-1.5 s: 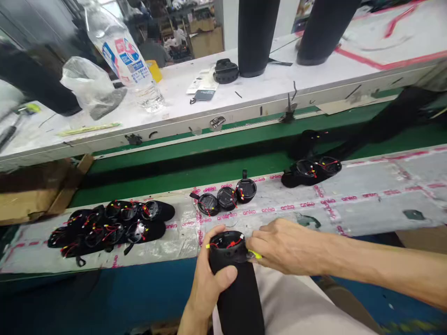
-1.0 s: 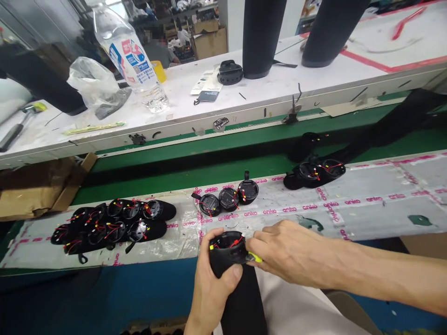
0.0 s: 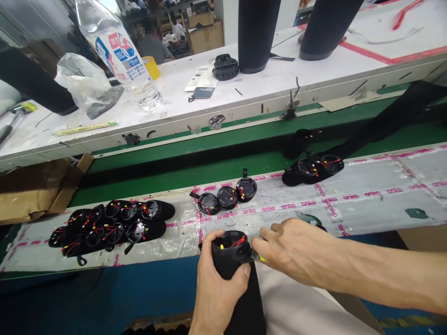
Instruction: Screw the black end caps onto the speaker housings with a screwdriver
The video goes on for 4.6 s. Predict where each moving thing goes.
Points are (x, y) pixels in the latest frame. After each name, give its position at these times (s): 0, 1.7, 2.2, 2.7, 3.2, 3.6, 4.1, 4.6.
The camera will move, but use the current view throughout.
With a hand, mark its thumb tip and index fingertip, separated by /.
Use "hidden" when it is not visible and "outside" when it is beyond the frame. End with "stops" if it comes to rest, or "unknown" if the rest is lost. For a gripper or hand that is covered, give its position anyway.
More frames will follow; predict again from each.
yellow and black utility knife: (262, 258) (247, 260) (248, 263) (249, 266) (244, 264) stops
black cylindrical speaker housing: (239, 284) (231, 281) (230, 284) (231, 285) stops
left hand: (244, 262)/(225, 235) (222, 256)/(202, 235) (225, 257)/(202, 240) (225, 260)/(204, 244) (221, 259)/(200, 245) (224, 260)/(203, 243) stops
right hand: (275, 249)/(269, 257) (244, 259)/(252, 259) unknown

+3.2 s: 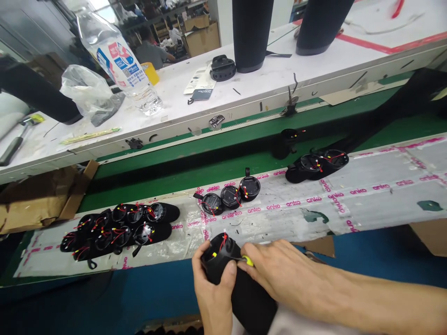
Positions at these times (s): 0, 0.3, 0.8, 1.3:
right hand: (246, 261)/(254, 264) (249, 262)/(255, 265) (254, 260)/(257, 265) (271, 263)/(257, 267)

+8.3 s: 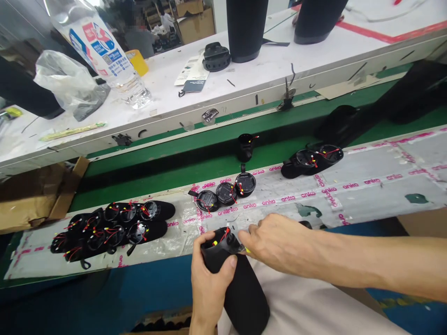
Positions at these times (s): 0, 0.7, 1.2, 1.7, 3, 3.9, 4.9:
yellow and black utility knife: (249, 250) (257, 257) (254, 260) (249, 252) (257, 245) (259, 246) (264, 233)
black cylindrical speaker housing: (238, 282) (232, 275) (229, 275) (233, 282) (238, 281) (239, 283) (235, 282)
left hand: (231, 252)/(213, 236) (199, 246)/(202, 225) unknown
right hand: (254, 242)/(254, 247) (238, 264)/(232, 249) (241, 275)/(235, 251) (243, 260)/(246, 256) (270, 232)/(263, 237) (269, 233)/(264, 239) (253, 236)/(261, 235)

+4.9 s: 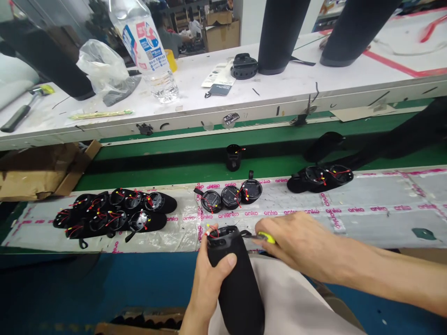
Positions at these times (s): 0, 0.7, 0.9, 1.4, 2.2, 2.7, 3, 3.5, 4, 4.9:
yellow and black utility knife: (269, 238) (262, 250) (270, 243) (251, 200) (218, 154) (248, 196) (260, 214) (264, 222) (261, 254) (259, 260)
black cylindrical speaker housing: (236, 280) (239, 280) (216, 268) (194, 221) (194, 218) stops
black cylindrical speaker housing: (233, 157) (233, 157) (233, 157) (233, 157) (204, 158) hidden hidden hidden hidden hidden
left hand: (232, 252)/(218, 228) (234, 250)/(217, 228) (205, 252)/(185, 232) (202, 217)/(183, 212) (183, 241)/(175, 236) (181, 229)/(204, 195) (225, 247)/(223, 211) (246, 252)/(232, 221) (241, 260)/(229, 228) (246, 263)/(226, 229)
right hand: (257, 239)/(265, 239) (261, 247)/(264, 246) (267, 244)/(272, 247) (248, 202)/(253, 203) (218, 156)/(219, 156) (230, 209)/(235, 208) (245, 229)/(243, 229) (265, 227)/(253, 223) (260, 255)/(260, 254) (278, 252)/(265, 258)

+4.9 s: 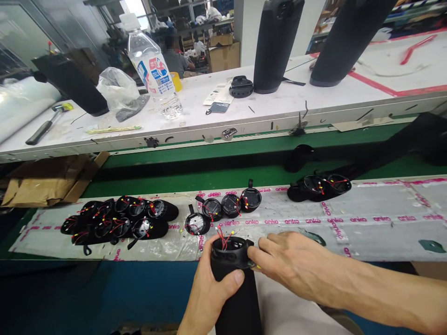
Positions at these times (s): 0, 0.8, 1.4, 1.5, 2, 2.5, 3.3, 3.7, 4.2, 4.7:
yellow and black utility knife: (257, 267) (253, 268) (267, 244) (260, 254) (272, 275) (271, 269) (259, 253) (243, 267) (243, 268) (241, 261)
black cylindrical speaker housing: (236, 288) (237, 290) (230, 282) (229, 280) (240, 271) (237, 271) (231, 277) (229, 280) (228, 281) (227, 277)
left hand: (242, 269)/(226, 236) (246, 270)/(224, 240) (230, 260)/(211, 235) (229, 251)/(208, 232) (219, 270)/(233, 234) (234, 258)/(228, 232) (223, 259)/(214, 239) (224, 257)/(204, 237) (224, 255)/(204, 238) (224, 251)/(204, 237)
right hand: (275, 260)/(263, 266) (273, 267)/(271, 274) (259, 250)/(254, 240) (249, 268)/(246, 244) (266, 269)/(239, 248) (252, 253)/(246, 251) (251, 264)/(246, 256) (242, 268)/(243, 274) (254, 273)/(250, 282) (247, 266)/(245, 272)

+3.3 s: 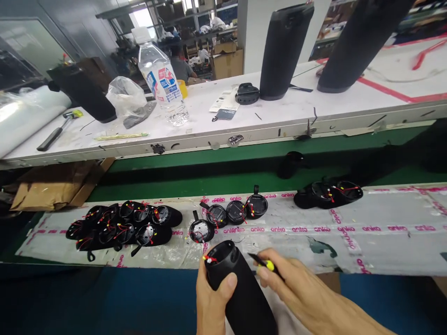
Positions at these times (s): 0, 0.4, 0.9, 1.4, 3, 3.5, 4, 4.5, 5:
yellow and black utility knife: (270, 266) (253, 280) (252, 282) (251, 274) (310, 165) (315, 222) (285, 256) (279, 265) (280, 271)
black cylindrical speaker housing: (240, 291) (236, 295) (235, 296) (234, 291) hidden (231, 235) stops
black cylindrical speaker housing: (290, 165) (290, 165) (290, 165) (290, 165) (299, 157) (292, 249) (261, 278) (262, 288) (265, 297)
left hand: (232, 272)/(221, 248) (233, 269)/(211, 246) (233, 267)/(211, 247) (232, 262)/(211, 246) unknown
right hand: (263, 278)/(255, 269) (252, 282)/(253, 289) (265, 288)/(260, 297) (257, 280)/(255, 287) (306, 167)/(302, 166) (300, 235)/(294, 222) (283, 257)/(286, 258) (282, 264)/(287, 268) (276, 272)/(286, 267)

